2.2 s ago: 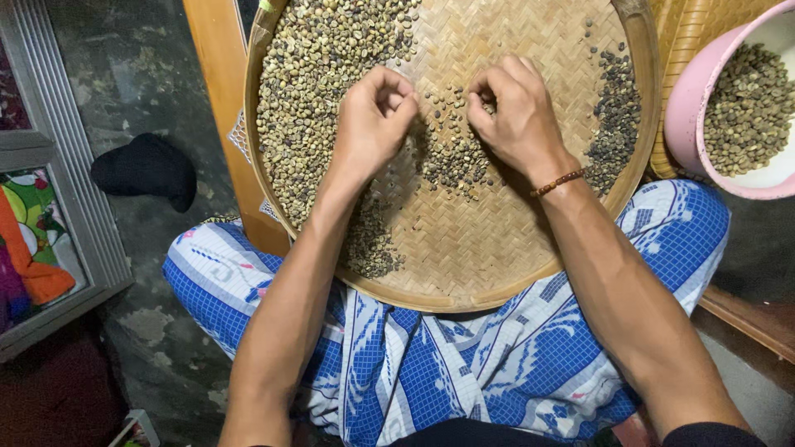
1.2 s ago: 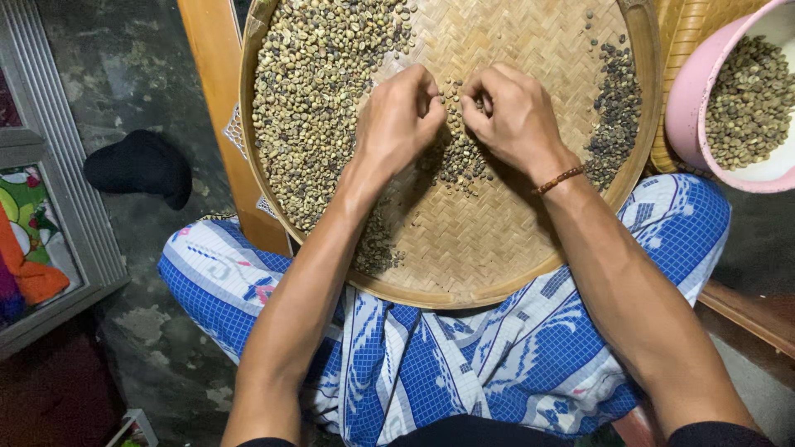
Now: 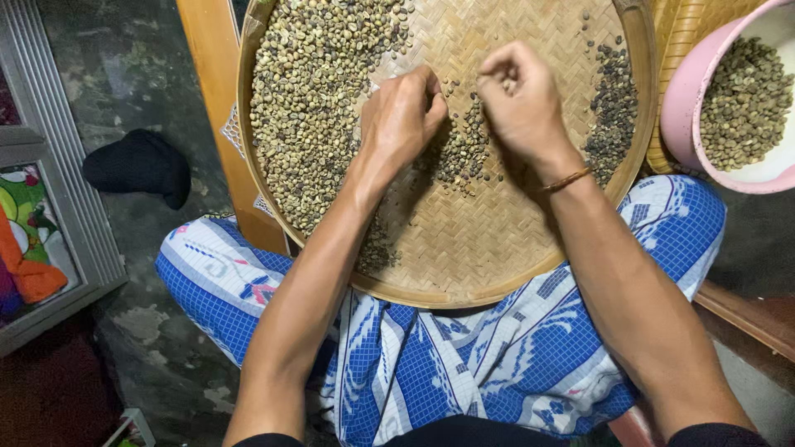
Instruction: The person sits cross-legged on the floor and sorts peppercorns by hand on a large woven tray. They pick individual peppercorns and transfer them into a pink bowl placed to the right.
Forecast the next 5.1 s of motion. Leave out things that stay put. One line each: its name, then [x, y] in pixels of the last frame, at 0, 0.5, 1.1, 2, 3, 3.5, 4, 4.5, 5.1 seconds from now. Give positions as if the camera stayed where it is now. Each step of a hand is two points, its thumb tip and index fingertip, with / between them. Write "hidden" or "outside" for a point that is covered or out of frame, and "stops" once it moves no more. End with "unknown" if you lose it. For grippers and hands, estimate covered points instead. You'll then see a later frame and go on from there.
handful of pale peppercorns: [508, 82] [471, 102] [520, 87] [512, 96] [505, 110] [529, 91] hidden hidden hidden
left hand: [431, 97]/[430, 100] [422, 82]/[426, 78] [434, 76]/[431, 78] [440, 82]/[442, 81] [449, 104]/[456, 105] [449, 110]/[452, 110] [465, 121]/[465, 115] [449, 114]/[444, 108] [451, 98]/[453, 97]
right hand: [483, 75]/[484, 68] [458, 97]/[464, 93] [495, 94]/[497, 90] [486, 94]/[487, 94] [492, 109]/[488, 105] [500, 99]/[509, 94] [487, 113]/[489, 115] [492, 127]/[485, 121] [486, 122]/[488, 123]

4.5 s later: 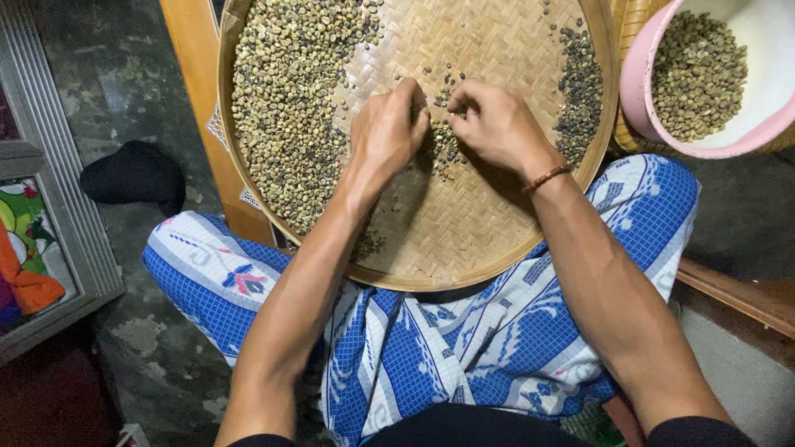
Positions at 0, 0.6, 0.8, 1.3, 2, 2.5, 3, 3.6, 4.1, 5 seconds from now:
handful of pale peppercorns: hidden hidden hidden [500, 91] hidden hidden [490, 91] [461, 93] [458, 91] [453, 88]
handful of pale peppercorns: hidden hidden [388, 101] [390, 96] [391, 87] hidden hidden hidden hidden [358, 102]
left hand: [421, 108]/[415, 102] [423, 93]/[424, 92] [392, 80]/[398, 85] [431, 97]/[443, 99] [392, 63]/[403, 68] [433, 94]/[432, 91] [427, 94]/[432, 94] [383, 96]/[386, 105] [372, 104]/[373, 101] [356, 74]/[360, 78]
right hand: [463, 118]/[457, 113] [457, 114]/[460, 115] [458, 117]/[458, 116] [475, 89]/[478, 88] [480, 78]/[481, 77] [452, 103]/[458, 103] [488, 66]/[493, 64] [453, 84]/[457, 87] [435, 85]/[434, 78] [441, 79]/[442, 77]

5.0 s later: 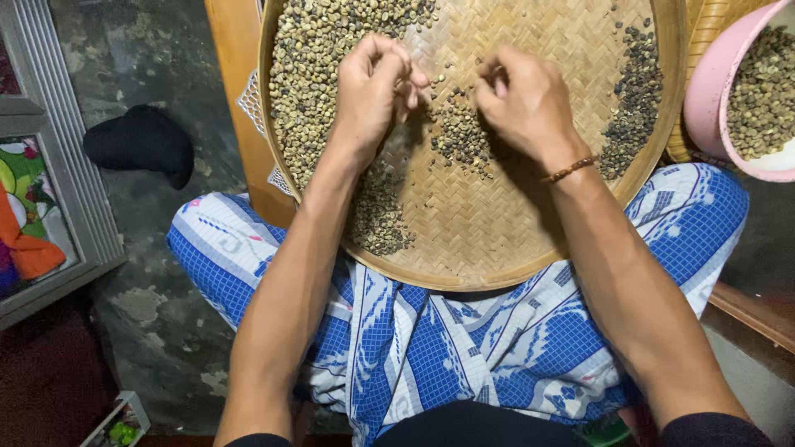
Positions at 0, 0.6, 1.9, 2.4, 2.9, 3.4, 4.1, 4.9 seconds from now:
handful of pale peppercorns: [498, 84] [487, 97] hidden hidden hidden hidden hidden hidden
left hand: [401, 59]/[406, 65] [423, 86]/[423, 80] [414, 124]/[415, 121] [392, 93]/[392, 93] [408, 107]/[410, 99] [413, 110]/[413, 103] [410, 99]/[413, 97] [396, 84]/[398, 87]
right hand: [486, 74]/[488, 72] [473, 85]/[477, 85] [458, 91]/[464, 88] [449, 117]/[446, 114] [435, 123]/[442, 110] [463, 82]/[467, 86] [465, 107]/[467, 102] [444, 113]/[446, 112]

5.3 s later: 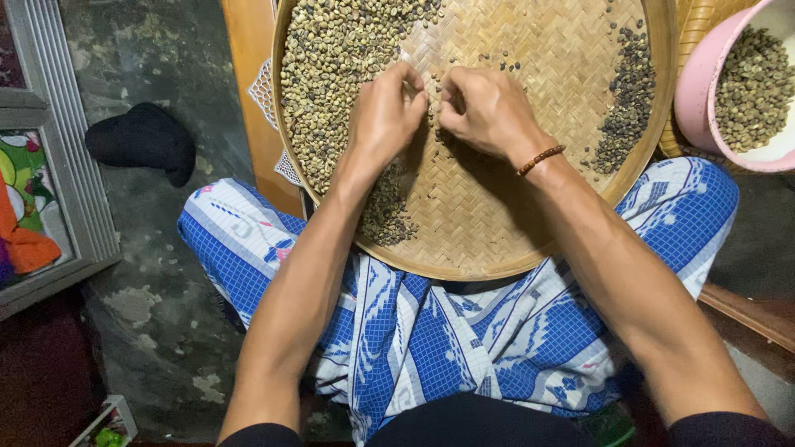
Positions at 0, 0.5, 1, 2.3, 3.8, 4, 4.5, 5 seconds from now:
left hand: [416, 96]/[416, 87] [416, 99]/[418, 99] [406, 64]/[403, 66] [411, 99]/[417, 98] [420, 97]/[423, 98] [423, 78]/[423, 77] [440, 85]/[444, 76] [441, 72]/[440, 76]
right hand: [448, 104]/[455, 99] [452, 94]/[455, 88] [453, 82]/[452, 80] [477, 38]/[480, 37] [473, 69]/[475, 66] [482, 72]/[486, 72] [475, 85]/[480, 86] [482, 81]/[482, 76]

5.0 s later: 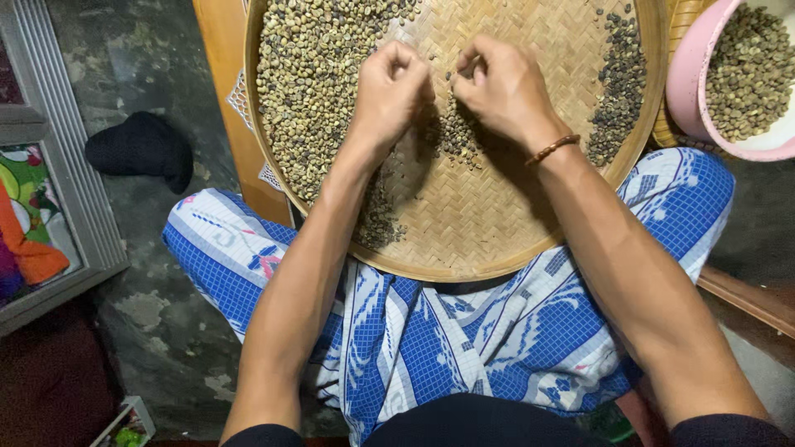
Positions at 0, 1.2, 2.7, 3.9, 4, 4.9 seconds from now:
left hand: [422, 68]/[422, 73] [450, 86]/[456, 86] [534, 48]/[547, 49] [541, 91]/[529, 76] [495, 146]/[489, 106] [464, 126]/[463, 101]
right hand: [467, 75]/[466, 70] [485, 88]/[480, 86] [589, 72]/[584, 95] [564, 104]/[558, 95] [535, 106]/[526, 101] [498, 103]/[501, 93]

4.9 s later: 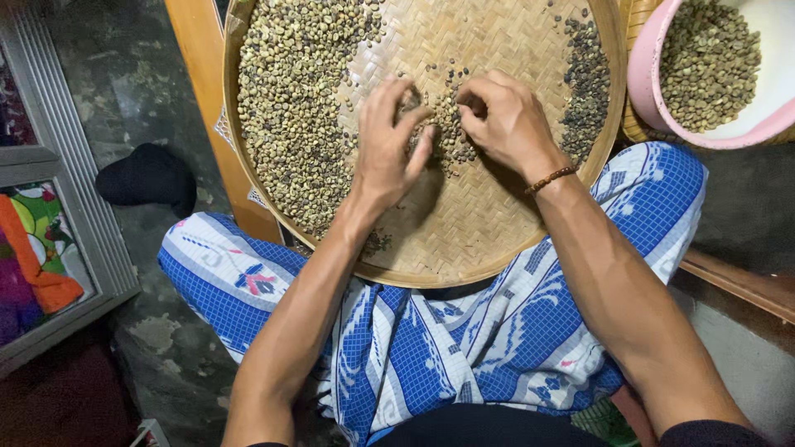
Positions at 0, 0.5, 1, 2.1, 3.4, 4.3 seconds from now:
left hand: [431, 134]/[427, 110] [442, 121]/[438, 114] [402, 127]/[411, 120] [455, 150]/[450, 143] [455, 135]/[453, 132] [428, 124]/[431, 123]
right hand: [464, 109]/[465, 100] [498, 80]/[502, 79] [491, 140]/[488, 137] [472, 154]/[481, 148] [483, 149]/[491, 143] [478, 137]/[487, 137]

